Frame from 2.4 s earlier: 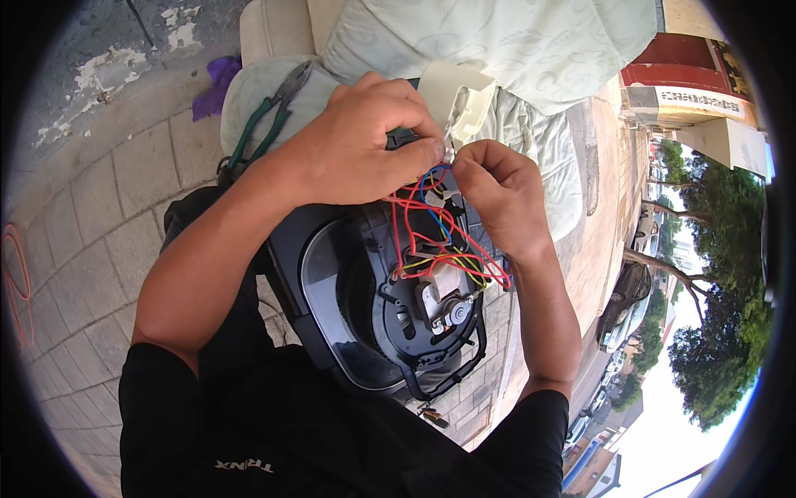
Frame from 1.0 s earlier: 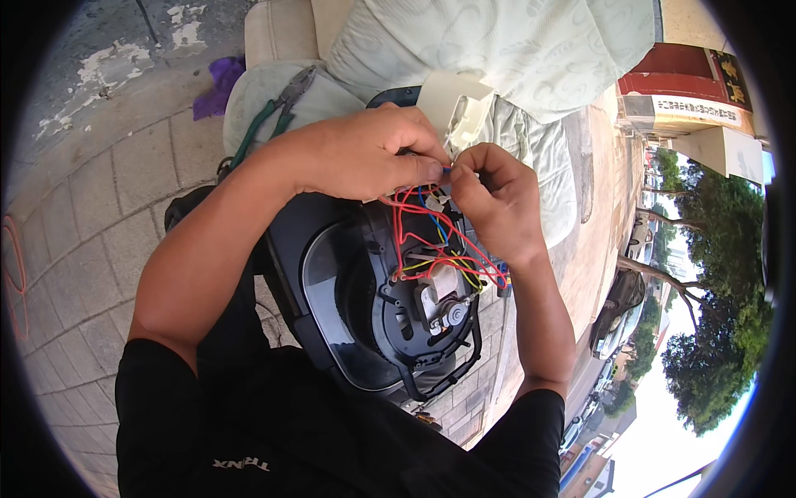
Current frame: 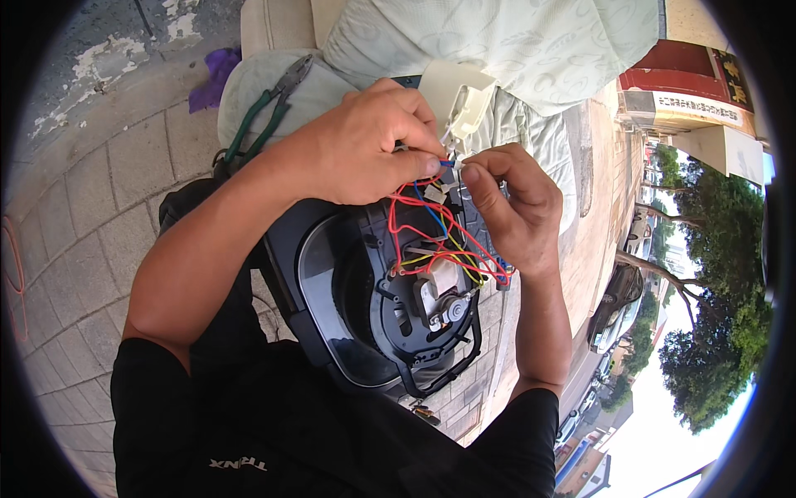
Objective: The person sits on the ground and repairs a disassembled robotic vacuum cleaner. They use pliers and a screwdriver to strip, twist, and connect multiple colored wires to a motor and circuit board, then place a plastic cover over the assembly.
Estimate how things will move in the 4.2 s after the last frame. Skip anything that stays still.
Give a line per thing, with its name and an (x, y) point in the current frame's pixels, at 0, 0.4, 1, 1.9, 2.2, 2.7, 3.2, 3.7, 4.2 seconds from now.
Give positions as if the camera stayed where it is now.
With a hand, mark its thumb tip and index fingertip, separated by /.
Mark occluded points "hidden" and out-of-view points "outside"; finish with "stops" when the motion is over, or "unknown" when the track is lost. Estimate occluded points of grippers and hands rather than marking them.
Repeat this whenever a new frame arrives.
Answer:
right hand: (467, 173)/(467, 169) (463, 172)/(465, 174) (458, 170)/(457, 172) (452, 183)/(458, 162) (450, 181)/(457, 160) (437, 173)/(440, 166) (452, 178)/(457, 160) (452, 179)/(455, 161) (442, 174)/(441, 173)

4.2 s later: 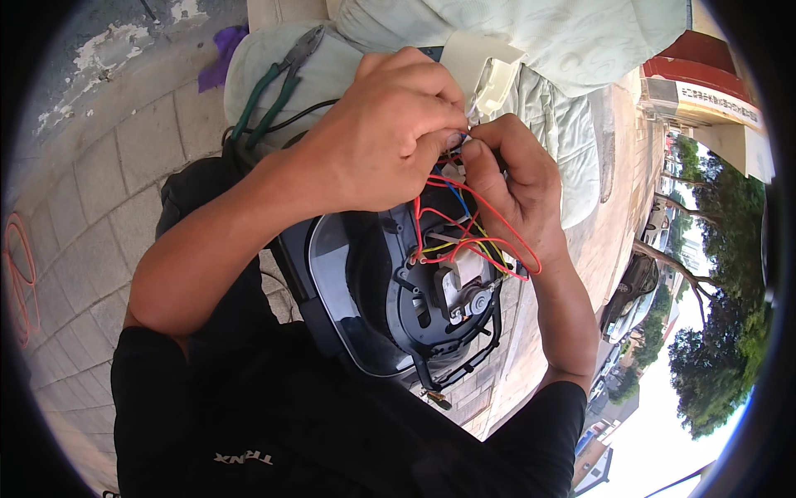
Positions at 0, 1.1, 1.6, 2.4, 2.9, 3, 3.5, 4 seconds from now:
bundle of colored wires with white caps: (455, 205) (389, 149) (313, 95) (284, 73) (274, 97) (272, 97) (320, 122) (305, 66)
left hand: (440, 134)/(455, 129) (407, 94)/(412, 84) (337, 43)/(350, 30) (322, 25)/(313, 34) (319, 42)/(313, 41) (316, 45)/(311, 43) (350, 71)/(345, 71) (341, 31)/(345, 32)
right hand: (470, 150)/(469, 149) (549, 233)/(546, 227) (450, 277)/(454, 262) (445, 287)/(445, 277) (446, 289)/(447, 282) (446, 288)/(447, 281) (447, 287)/(446, 281) (499, 309)/(488, 305)

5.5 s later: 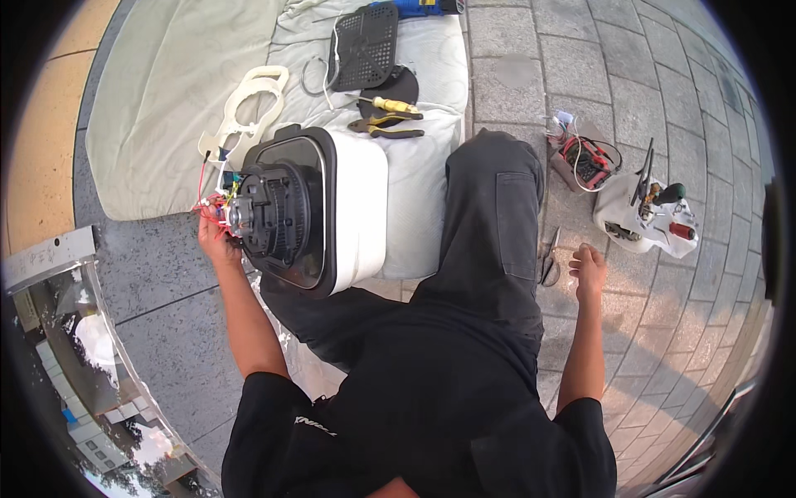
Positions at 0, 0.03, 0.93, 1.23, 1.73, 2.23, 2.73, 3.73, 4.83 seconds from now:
bundle of colored wires with white caps: (218, 210) (218, 211) (246, 232) (250, 241) (254, 204) (252, 179) (255, 189) (244, 206) (239, 209)
black perforated tray: (362, 47) (362, 47) (352, 49) (338, 53) (332, 66) stops
left hand: (210, 208)/(213, 199) (209, 208)/(213, 199) (224, 228)/(234, 222) (228, 232)/(237, 226) (228, 210)/(233, 198) (227, 188)/(233, 178) (233, 197)/(238, 185) (234, 206)/(230, 198) (234, 206)/(229, 200)
right hand: (586, 240)/(580, 241) (586, 233)/(580, 234) (389, 38)/(402, 47) (376, 30)/(387, 37) (423, 38)/(432, 39) (500, 57)/(503, 62) (247, 83)/(266, 76) (250, 141)/(258, 138) (249, 153)/(259, 154)

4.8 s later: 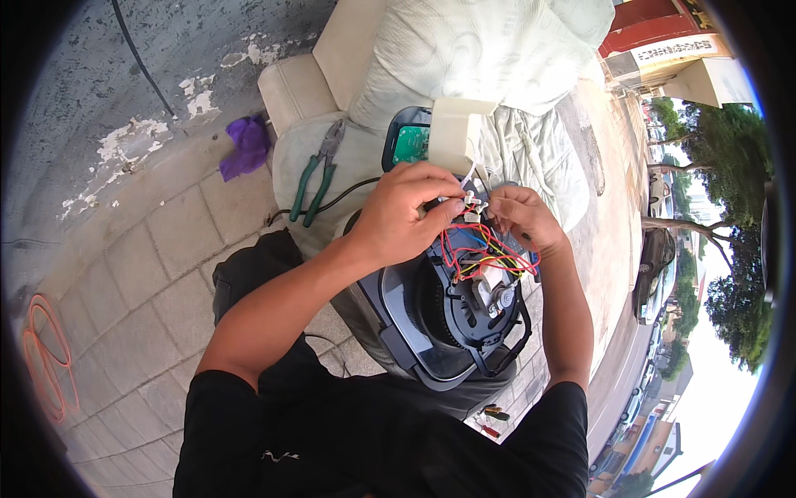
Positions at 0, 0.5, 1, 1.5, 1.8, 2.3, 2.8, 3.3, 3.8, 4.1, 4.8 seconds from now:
cream plastic housing with circuit board: (450, 134) (450, 134) (449, 136) (481, 134) (500, 147) (491, 149) (479, 144) (493, 156) (486, 147) (477, 156) (500, 171)
right hand: (493, 203)/(489, 213) (480, 152)/(484, 156) (456, 143)/(450, 147) (495, 138)/(485, 141) (526, 167)/(507, 159) (518, 169)/(501, 172) (517, 168)/(500, 171) (497, 193)/(486, 198) (543, 166)/(536, 106) (502, 175)/(483, 134) (494, 188)/(532, 184)

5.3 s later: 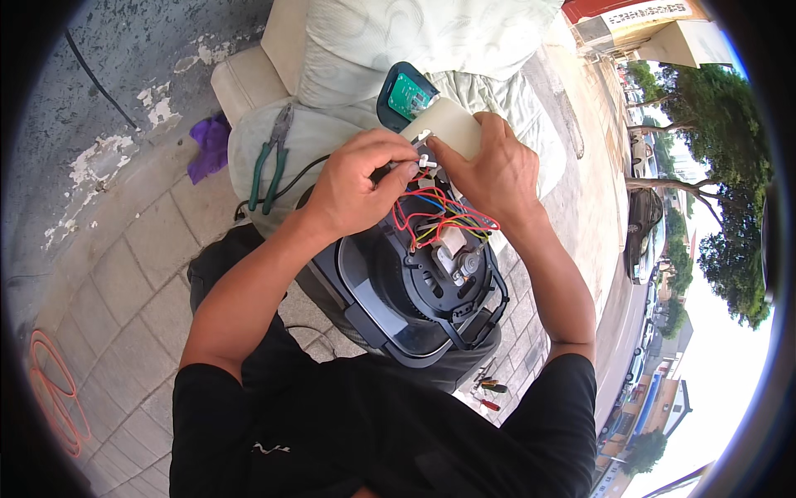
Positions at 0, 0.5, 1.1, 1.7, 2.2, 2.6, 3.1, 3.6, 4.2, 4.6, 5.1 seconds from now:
green-handled pliers: (274, 149) (274, 149) (274, 149) (278, 162) (272, 141) (525, 140) (472, 143) (436, 147) (437, 158) (445, 157) (460, 167)
bundle of colored wires with white caps: (430, 210) (431, 211) (430, 228) (466, 202) (463, 204) (426, 198) (424, 200) (418, 205) (415, 203) (418, 203) (425, 203)
left hand: (410, 168)/(413, 159) (409, 168)/(413, 156) (421, 181)/(418, 166) (430, 164)/(426, 153) (422, 164)/(420, 154) (410, 153)/(405, 148) (398, 144)/(397, 141) (392, 144)/(403, 140) (392, 155)/(396, 152) (392, 154)/(400, 147) (398, 152)/(408, 150)
right hand: (433, 145)/(477, 131) (446, 122)/(483, 124) (284, 176)/(308, 167) (286, 156)/(294, 157) (250, 147)/(273, 150) (489, 224)/(500, 207) (501, 185)/(486, 149) (482, 196)/(463, 149) (462, 207)/(458, 160) (467, 203)/(468, 158) (491, 207)/(485, 174)

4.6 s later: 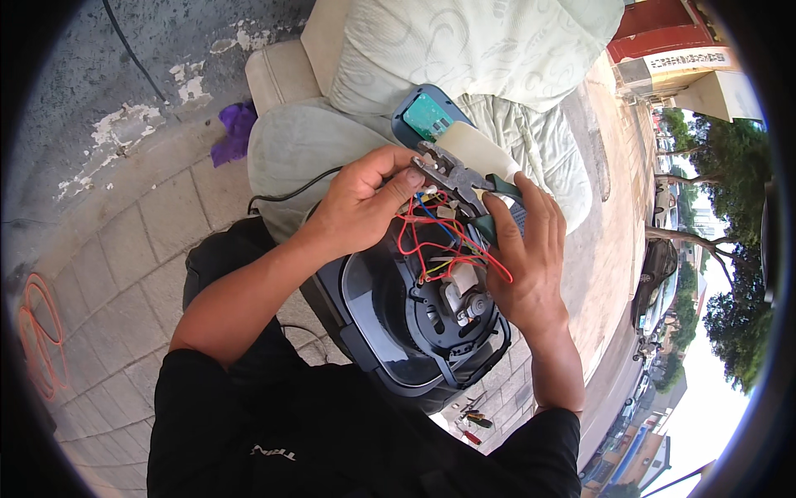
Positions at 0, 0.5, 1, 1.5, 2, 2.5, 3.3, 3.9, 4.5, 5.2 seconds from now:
green-handled pliers: (471, 190) (487, 203) (489, 203) (491, 204) (492, 204) (495, 208) (484, 190) (481, 189) hidden hidden
left hand: (417, 177)/(427, 170) (424, 176)/(434, 175) (428, 178)/(436, 176) (431, 178)/(438, 174) (432, 178)/(440, 175) (435, 180)/(442, 177) (427, 151)/(426, 128) (477, 228)/(478, 181) (472, 196)/(481, 182) (485, 201)/(522, 160)
right hand: (486, 240)/(496, 195) (510, 247)/(510, 213) (506, 250)/(507, 215) (506, 248)/(508, 209) (501, 248)/(510, 209) (499, 245)/(520, 208) (501, 217)/(513, 204) (474, 202)/(504, 192) (482, 198)/(496, 176) (491, 199)/(496, 180)

